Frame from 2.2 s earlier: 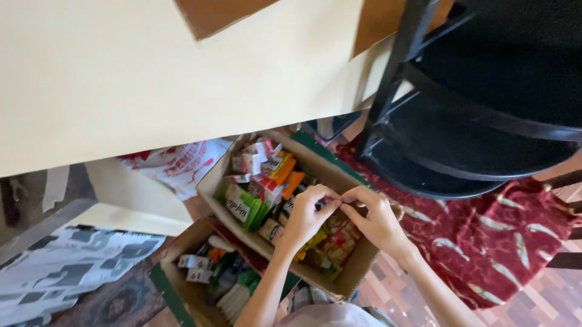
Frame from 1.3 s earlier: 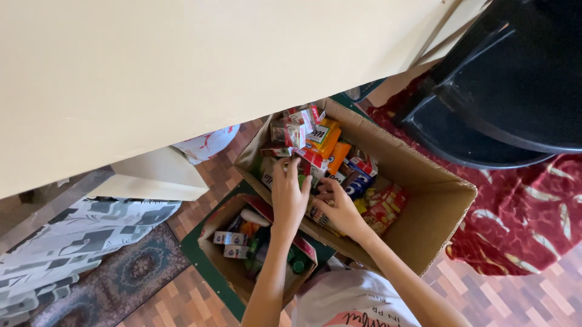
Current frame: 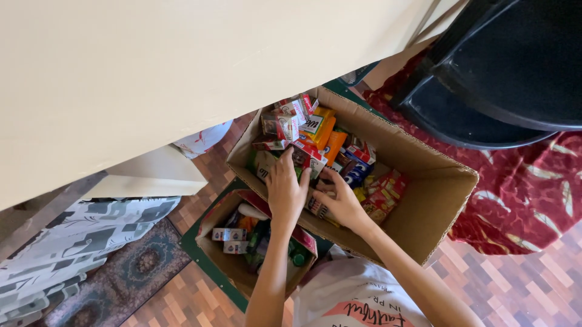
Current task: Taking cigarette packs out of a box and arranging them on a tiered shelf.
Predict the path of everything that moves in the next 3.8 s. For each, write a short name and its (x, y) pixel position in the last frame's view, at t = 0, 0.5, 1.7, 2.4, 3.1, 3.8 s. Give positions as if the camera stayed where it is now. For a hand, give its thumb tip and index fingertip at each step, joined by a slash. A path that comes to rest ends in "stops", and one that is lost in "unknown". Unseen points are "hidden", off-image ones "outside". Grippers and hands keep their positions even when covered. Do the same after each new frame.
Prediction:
Chesterfield cigarette pack with green stamp: (309, 157) (324, 171) (460, 234) (518, 253) outside outside
left hand: (308, 169)/(289, 148) (317, 177)/(302, 152) (463, 263)/(460, 205) (524, 273)/(546, 221) outside unknown
right hand: (315, 195)/(322, 168) (337, 198)/(344, 170) (466, 262)/(485, 212) (529, 272)/(551, 231) outside unknown

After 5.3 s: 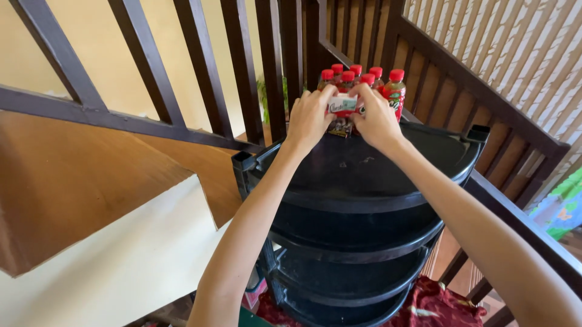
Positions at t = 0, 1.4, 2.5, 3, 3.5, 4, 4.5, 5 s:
Chesterfield cigarette pack with green stamp: (342, 114) (337, 124) (334, 121) (336, 123) (335, 123) (335, 121) (327, 116) hidden
left hand: (335, 115)/(335, 92) (324, 124)/(329, 105) (320, 124)/(323, 96) (320, 128)/(308, 99) (321, 127)/(309, 98) (327, 116)/(318, 96) (337, 151)/(335, 147) (303, 248)/(300, 243)
right hand: (353, 117)/(354, 94) (345, 127)/(344, 106) (343, 131)/(346, 100) (342, 132)/(347, 104) (342, 132)/(346, 106) (345, 128)/(351, 103) (341, 154)/(341, 144) (310, 248)/(308, 237)

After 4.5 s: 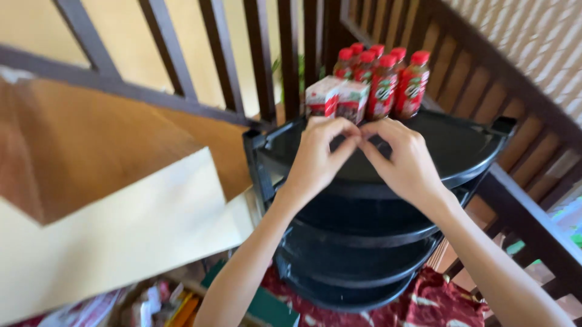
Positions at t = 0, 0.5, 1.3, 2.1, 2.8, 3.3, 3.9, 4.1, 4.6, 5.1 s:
red and white Chesterfield cigarette pack: hidden hidden hidden (231, 282) (242, 283) (237, 283) (226, 308) (224, 318) outside outside
left hand: (357, 140)/(355, 136) (310, 239)/(307, 233) (209, 296)/(208, 295) (222, 284)/(223, 277) (232, 287)/(231, 278) (227, 278)/(224, 276) (217, 323)/(222, 295) outside/(221, 285) outside/(260, 297) outside/(288, 306)
right hand: (362, 145)/(363, 133) (318, 240)/(316, 228) (209, 301)/(210, 291) (229, 288)/(237, 277) (242, 291)/(244, 275) (238, 286)/(242, 282) (229, 312)/(241, 285) (231, 325)/(245, 289) outside/(276, 302) outside/(301, 312)

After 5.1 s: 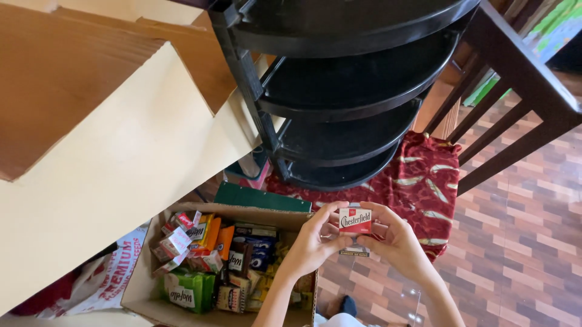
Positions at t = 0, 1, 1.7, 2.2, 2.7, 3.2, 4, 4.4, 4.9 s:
red and white Chesterfield cigarette pack: (355, 230) (368, 114) (393, 13) outside outside outside outside stops
left hand: (352, 242)/(348, 201) (363, 133)/(358, 75) (385, 39)/outside outside outside outside outside outside outside
right hand: (360, 238)/(360, 203) (380, 131)/(378, 73) (401, 33)/outside outside outside outside outside outside outside

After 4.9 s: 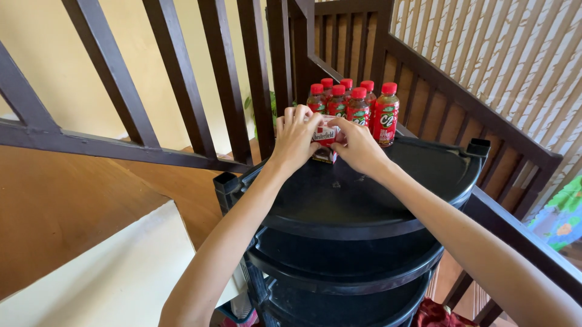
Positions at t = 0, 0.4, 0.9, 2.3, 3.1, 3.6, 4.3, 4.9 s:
red and white Chesterfield cigarette pack: (325, 143) (324, 142) (323, 142) (320, 142) (319, 137) (322, 137) (316, 130) hidden
left hand: (318, 148)/(320, 123) (314, 147)/(318, 122) (304, 116)/(294, 109) (312, 143)/(295, 113) (312, 143)/(295, 113) (315, 138)/(293, 102) (337, 199)/(332, 190) outside
right hand: (333, 145)/(329, 125) (332, 147)/(328, 124) (338, 144)/(338, 119) (333, 151)/(325, 125) (331, 162)/(317, 141) (332, 160)/(320, 139) (339, 196)/(339, 185) outside

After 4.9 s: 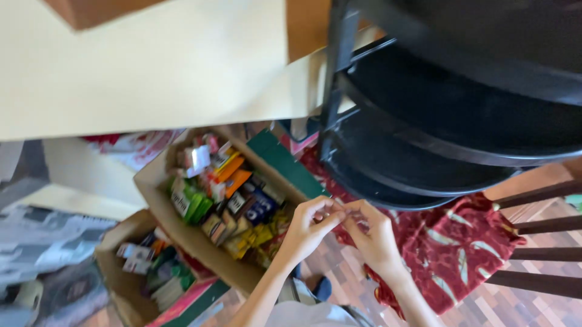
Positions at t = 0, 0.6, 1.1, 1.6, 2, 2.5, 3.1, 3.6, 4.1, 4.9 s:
red and white Chesterfield cigarette pack: (195, 159) (195, 159) (201, 157) (208, 161) (207, 160) (216, 170) (244, 205) (275, 225) (306, 240) (360, 266)
left hand: (342, 215)/(341, 214) (226, 206)/(227, 206) (164, 168)/(158, 158) (168, 168)/(166, 147) (161, 164)/(156, 147) (180, 179)/(174, 166) (210, 211)/(205, 177) (242, 236)/(242, 191) (280, 257)/(290, 212) (344, 292)/(364, 244)
right hand: (344, 220)/(342, 212) (231, 209)/(228, 206) (179, 178)/(183, 168) (186, 177)/(197, 160) (182, 173)/(191, 156) (182, 179)/(191, 146) (215, 212)/(228, 178) (254, 231)/(269, 205) (289, 253)/(314, 218) (354, 288)/(381, 255)

